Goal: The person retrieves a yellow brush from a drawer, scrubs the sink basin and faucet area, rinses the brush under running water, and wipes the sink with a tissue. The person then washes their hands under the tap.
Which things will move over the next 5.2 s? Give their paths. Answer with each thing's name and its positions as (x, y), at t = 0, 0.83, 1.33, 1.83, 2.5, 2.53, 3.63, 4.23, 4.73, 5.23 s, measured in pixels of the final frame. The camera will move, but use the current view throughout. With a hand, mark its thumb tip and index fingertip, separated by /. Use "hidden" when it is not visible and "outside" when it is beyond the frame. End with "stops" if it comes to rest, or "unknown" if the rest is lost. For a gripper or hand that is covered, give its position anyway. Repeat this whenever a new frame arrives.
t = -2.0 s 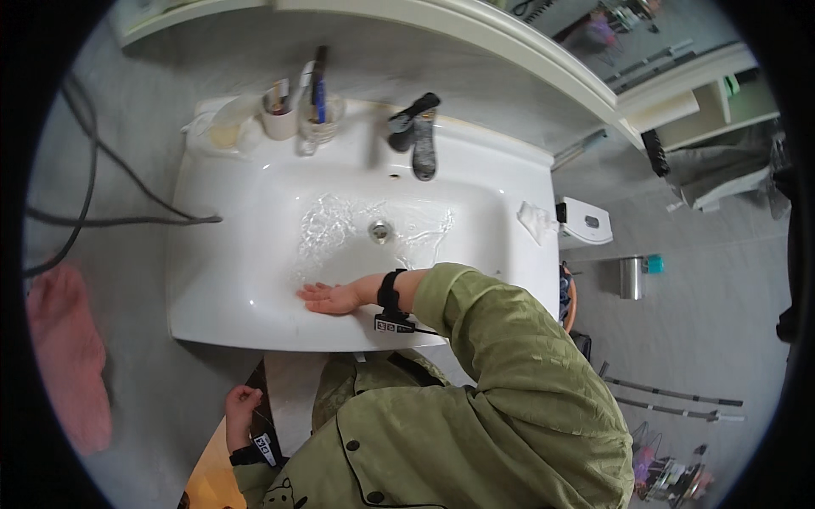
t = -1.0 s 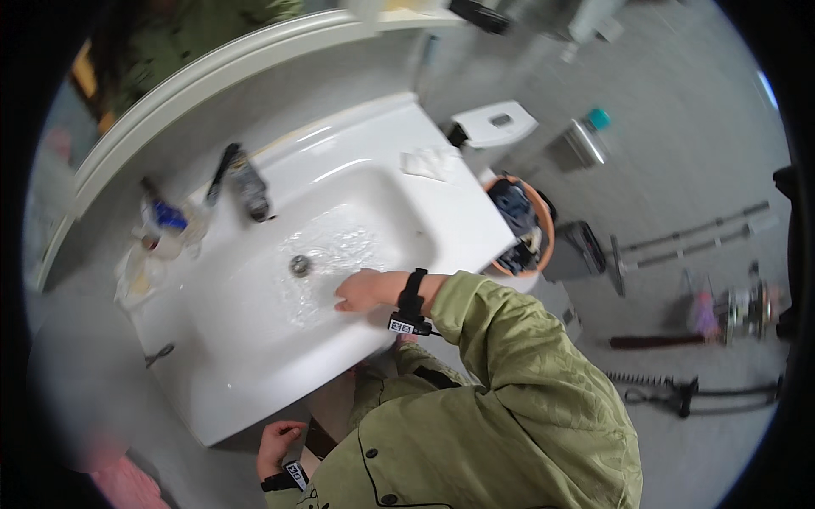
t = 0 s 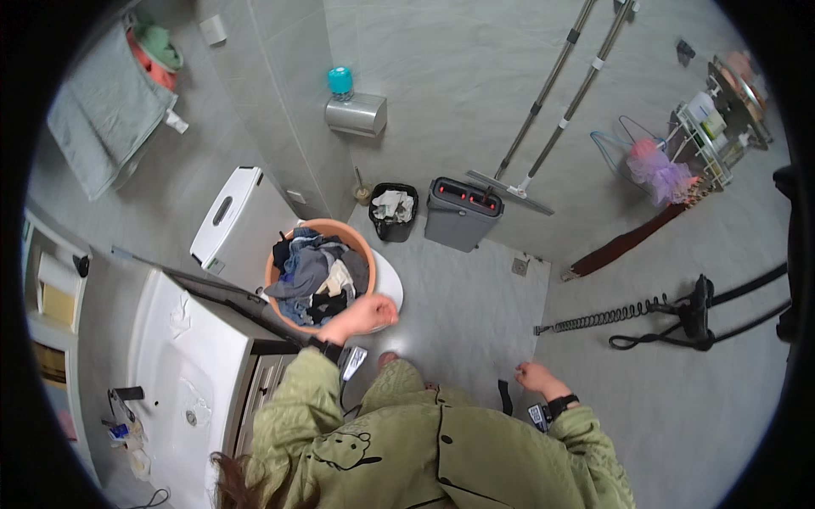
white crumpled tissue: (180, 317) (180, 317) (180, 317) (180, 317) (180, 317) (180, 317) (195, 418) (197, 409) (200, 411) (200, 418)
small white tissue wad: (303, 322) (412, 156) hidden hidden hidden hidden hidden hidden hidden hidden
dark faucet lever: (112, 405) (112, 405) (112, 405) (112, 405) (112, 405) (112, 405) (112, 405) (126, 423) (131, 413) (131, 413)
left hand: (394, 320)/(391, 318) (413, 155)/(408, 161) (428, 329)/(430, 327) (325, 478)/(275, 438) outside/(204, 504) (201, 508)/(201, 503) (146, 452)/(151, 447) (147, 444)/(146, 436) (146, 432)/(150, 430) (148, 442)/(156, 445)
right hand: (515, 376)/(518, 369) (567, 339)/(564, 344) (530, 341)/(529, 336) (284, 441)/(264, 415) (200, 498)/(200, 491) (193, 486)/(192, 478) (147, 443)/(149, 441) (116, 434)/(116, 436) (142, 436)/(145, 439) (150, 431)/(153, 433)

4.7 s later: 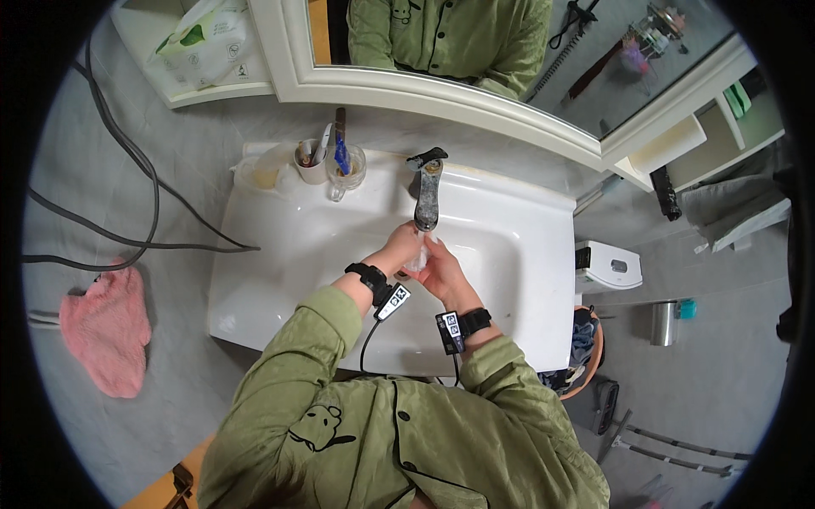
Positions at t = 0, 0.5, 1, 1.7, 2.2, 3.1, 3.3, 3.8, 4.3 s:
white crumpled tissue: (419, 256) (405, 254) (413, 248) (412, 254) (411, 259) (398, 256) (392, 260) (407, 262) (396, 203)
dark faucet lever: (430, 177) (430, 177) (430, 177) (432, 151) (419, 169) stops
left hand: (428, 231)/(430, 234) (405, 233)/(397, 244) (407, 231)/(420, 240) (438, 232)/(437, 220) (424, 255)/(425, 245) (397, 255)/(395, 262) (384, 257)/(384, 263) (348, 230)/(343, 231) (337, 189)/(336, 197)
right hand: (431, 236)/(417, 233) (430, 238)/(424, 240) (441, 240)/(434, 233) (428, 192)/(435, 151) (445, 252)/(445, 247) (401, 281)/(400, 270) (388, 285)/(390, 274) (382, 262)/(388, 267) (369, 209)/(372, 190)

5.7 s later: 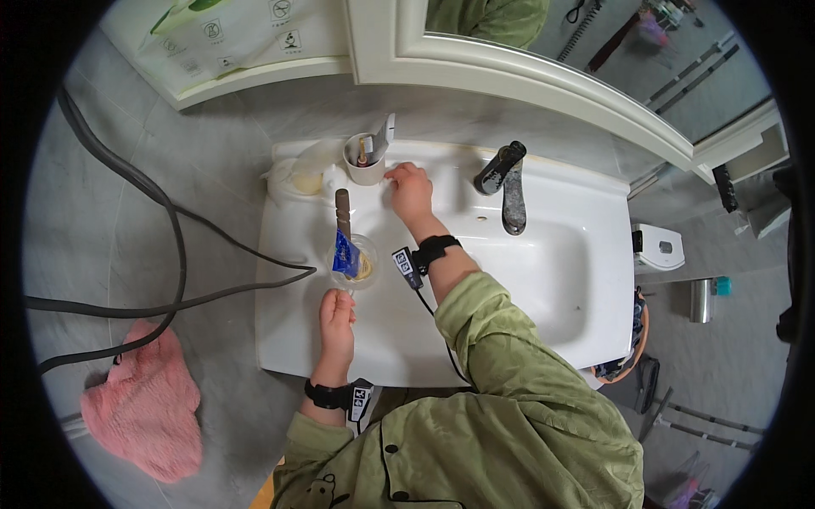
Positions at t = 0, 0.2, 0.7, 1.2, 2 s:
white crumpled tissue: (390, 182) (394, 201) (438, 193) hidden hidden
right hand: (397, 183)/(388, 177) (405, 209)/(396, 204) (437, 205)/(440, 184) (440, 191)/(448, 163) (423, 197)/(452, 181)

